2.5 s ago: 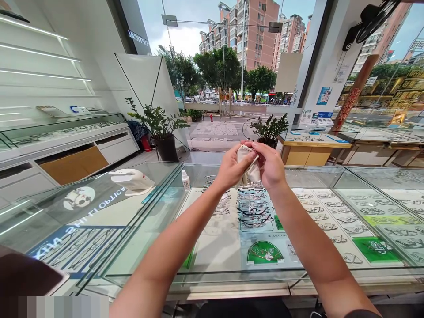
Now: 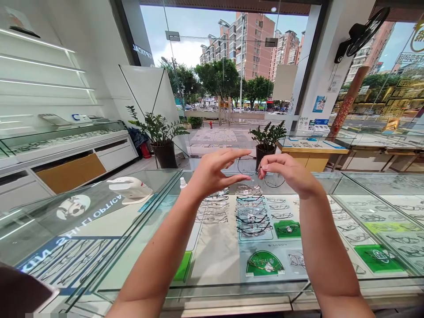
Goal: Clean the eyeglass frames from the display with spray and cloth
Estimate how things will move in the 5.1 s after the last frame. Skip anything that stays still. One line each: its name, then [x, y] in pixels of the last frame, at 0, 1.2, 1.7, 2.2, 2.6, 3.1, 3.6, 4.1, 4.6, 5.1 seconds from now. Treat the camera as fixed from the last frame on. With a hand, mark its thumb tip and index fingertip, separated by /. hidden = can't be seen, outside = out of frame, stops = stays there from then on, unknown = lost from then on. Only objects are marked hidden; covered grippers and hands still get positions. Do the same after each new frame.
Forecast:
round black-rimmed eyeglasses: [260, 170] [244, 150] [247, 147] [247, 146] [247, 147] [248, 147] [248, 147] [247, 148] stops
left hand: [250, 181]/[251, 153] [235, 162]/[226, 141] [234, 161]/[224, 134] [233, 162]/[226, 138] [234, 163]/[228, 140] [236, 162]/[228, 140] [236, 162]/[228, 141] [234, 162]/[228, 141] [231, 162]/[226, 143] [231, 162]/[225, 143]
right hand: [262, 167]/[263, 178] [257, 163]/[259, 139] [260, 161]/[263, 138] [261, 160]/[263, 137] [260, 160]/[261, 138] [261, 158]/[261, 137] [262, 158]/[261, 136] [260, 158]/[260, 137] [257, 160]/[258, 139] [257, 161]/[256, 140]

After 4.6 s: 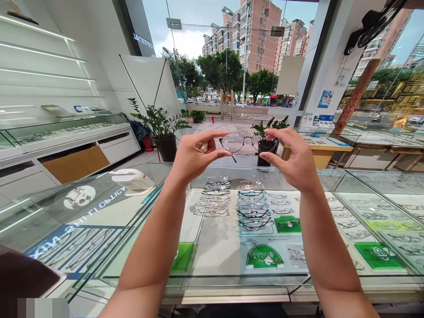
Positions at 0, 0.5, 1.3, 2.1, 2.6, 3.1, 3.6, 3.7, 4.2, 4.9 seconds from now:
beige cleaning cloth: [203, 148] [203, 147] [202, 148] [206, 149] [209, 151] [212, 147] [212, 145] [212, 145] [212, 146] [211, 150]
round black-rimmed eyeglasses: [248, 142] [248, 142] [248, 140] [250, 140] [251, 141] [250, 134] stops
left hand: [234, 155]/[229, 135] [233, 155]/[228, 135] [233, 153]/[227, 133] [236, 154]/[230, 132] [239, 154]/[231, 135] [237, 147]/[232, 125] [239, 146]/[229, 121] stops
right hand: [262, 153]/[263, 131] [262, 154]/[260, 133] [261, 154]/[260, 133] [262, 152]/[262, 130] [265, 151]/[262, 132] [266, 147]/[268, 123] [262, 150]/[267, 120] [261, 151]/[266, 120] [262, 149]/[269, 117] [281, 134]/[273, 132]

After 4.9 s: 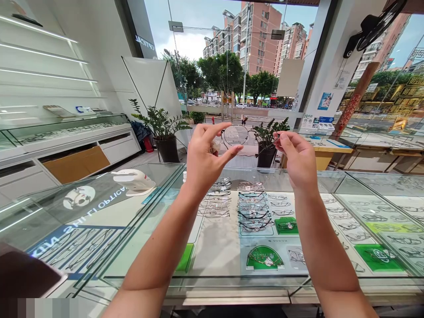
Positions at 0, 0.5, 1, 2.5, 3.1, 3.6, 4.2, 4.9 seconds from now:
beige cleaning cloth: [213, 151] [214, 147] [220, 187] [227, 194] [224, 190] [232, 212] [217, 189] hidden
round black-rimmed eyeglasses: [251, 135] [254, 132] [247, 173] [246, 186] [243, 183] [240, 181] [233, 178] [261, 220]
left hand: [243, 148]/[231, 126] [244, 148]/[229, 121] [240, 185]/[230, 168] [243, 193]/[241, 177] [240, 189]/[234, 171] [247, 190]/[245, 191] [230, 182]/[229, 186] [256, 221]/[254, 224]
right hand: [282, 135]/[274, 134] [288, 133]/[280, 130] [275, 174]/[267, 170] [253, 186]/[250, 188] [255, 185]/[254, 186] [245, 192]/[240, 186] [276, 175]/[275, 187] [282, 175]/[290, 186]

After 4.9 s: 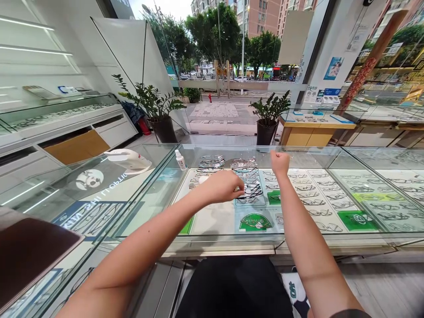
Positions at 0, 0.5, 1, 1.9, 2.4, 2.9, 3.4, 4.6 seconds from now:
round black-rimmed eyeglasses: [246, 192] [244, 164] [228, 167] [208, 194] [207, 194] [199, 188] stops
left hand: [242, 192]/[240, 195] [238, 161]/[238, 161] [222, 169]/[221, 171] [204, 193]/[205, 196] [203, 193]/[204, 196] [203, 185]/[205, 186] stops
right hand: [272, 151]/[278, 161] [268, 152]/[274, 162] [266, 153]/[273, 163] [266, 154]/[272, 163] [265, 155]/[271, 164] stops

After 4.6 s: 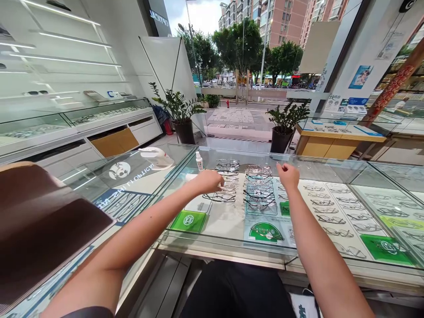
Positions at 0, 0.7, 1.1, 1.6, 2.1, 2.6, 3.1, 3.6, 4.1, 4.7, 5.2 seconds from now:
beige cleaning cloth: hidden [237, 168] [216, 134] [219, 139] [221, 145] [218, 139] [223, 158] hidden hidden hidden hidden
dark thin-framed eyeglasses with white tag: [224, 187] [259, 148] [266, 138] [263, 142] [268, 144] [263, 143] [252, 135] [235, 160] [222, 193] stops
left hand: [219, 189]/[221, 188] [259, 142]/[250, 152] [248, 141]/[237, 112] [249, 148]/[244, 122] [257, 157]/[249, 129] [249, 150]/[244, 129] [249, 134]/[247, 140] [232, 160]/[230, 162] [212, 196]/[215, 199] [215, 193]/[216, 195] [217, 188]/[218, 189]
right hand: [278, 165]/[283, 174] [263, 146]/[264, 158] [260, 132]/[272, 143] [257, 142]/[270, 148] [265, 143]/[275, 150] [258, 139]/[270, 147] [258, 132]/[259, 145] [276, 156]/[277, 169] [284, 162]/[286, 170] [281, 163]/[282, 172] [280, 163]/[280, 172]

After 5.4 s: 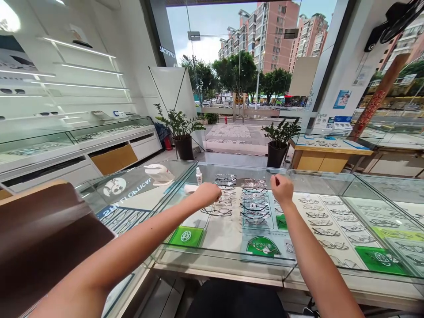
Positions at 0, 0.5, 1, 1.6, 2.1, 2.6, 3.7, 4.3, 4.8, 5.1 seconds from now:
beige cleaning cloth: hidden [227, 188] [241, 183] [237, 179] [236, 179] [236, 179] [237, 180] [213, 190] [199, 196] [201, 199]
light metal eyeglasses with white tag: [223, 193] [248, 174] [253, 178] [254, 174] [255, 172] [251, 174] [252, 172] [261, 176] stops
left hand: [214, 198]/[216, 200] [243, 173]/[239, 177] [251, 179]/[249, 183] [246, 176]/[246, 179] [246, 175]/[246, 179] [247, 176]/[246, 179] [246, 175]/[247, 179] [217, 166]/[223, 165] [208, 180]/[204, 178] [205, 171]/[192, 171]
right hand: [273, 177]/[275, 185] [261, 177]/[259, 183] [256, 181]/[255, 183] [266, 174]/[265, 176] [266, 178]/[268, 170] [256, 184]/[251, 174] [247, 186]/[248, 175] [253, 184]/[251, 172] [253, 184]/[251, 174] [253, 184]/[252, 176]

